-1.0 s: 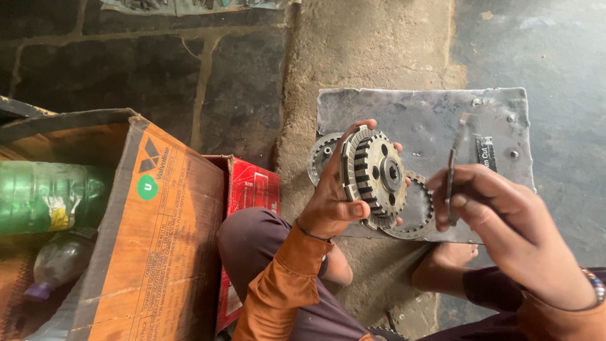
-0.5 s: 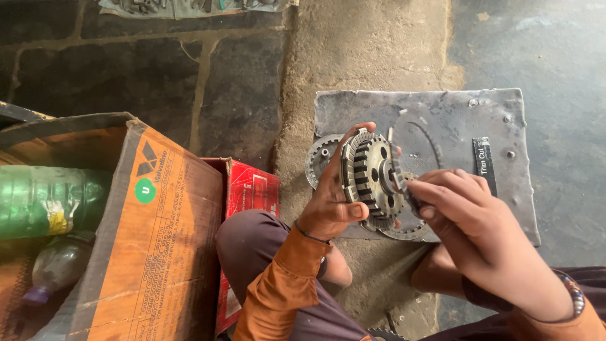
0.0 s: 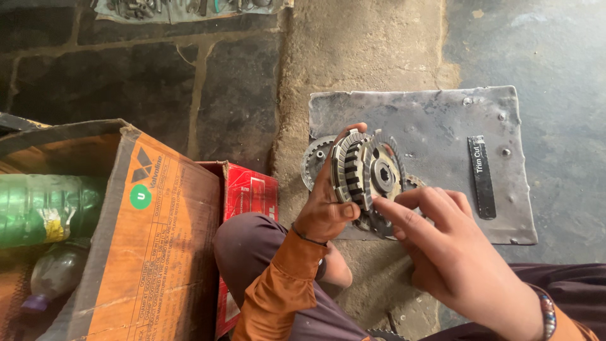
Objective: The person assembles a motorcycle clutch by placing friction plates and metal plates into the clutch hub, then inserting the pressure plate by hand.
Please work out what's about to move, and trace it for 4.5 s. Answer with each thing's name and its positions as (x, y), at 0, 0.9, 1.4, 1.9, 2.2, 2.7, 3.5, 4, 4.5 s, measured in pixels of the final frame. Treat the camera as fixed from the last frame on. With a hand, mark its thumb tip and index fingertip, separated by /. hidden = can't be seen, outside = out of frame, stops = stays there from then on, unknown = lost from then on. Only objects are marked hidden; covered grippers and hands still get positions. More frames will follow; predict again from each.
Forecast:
toothed clutch hub assembly: (368, 177) (374, 181) (372, 184) (364, 182) (342, 160) (343, 159) (379, 195) (386, 201) (385, 203)
dark friction plate ring: (384, 183) (376, 186) (371, 189) (360, 185) (338, 164) (339, 163) (372, 197) (380, 202) (379, 203)
steel clutch plate ring with inner teeth: (397, 206) (397, 206) (397, 206) (397, 206) (397, 206) (393, 207) (401, 207) (411, 200) (415, 198)
left hand: (358, 210)/(357, 126) (351, 226)/(365, 126) (335, 230)/(362, 124) (352, 217)/(355, 127) (332, 194)/(325, 116) (337, 188)/(326, 115) (364, 235)/(380, 136) (361, 243)/(385, 143) (361, 246)/(383, 144)
right hand: (417, 258)/(378, 198) (381, 252)/(375, 207) (403, 240)/(404, 194) (407, 216)/(405, 193) (406, 223)/(406, 167) (397, 246)/(385, 168) (389, 270)/(414, 150) (380, 272)/(411, 148) (378, 272)/(408, 149)

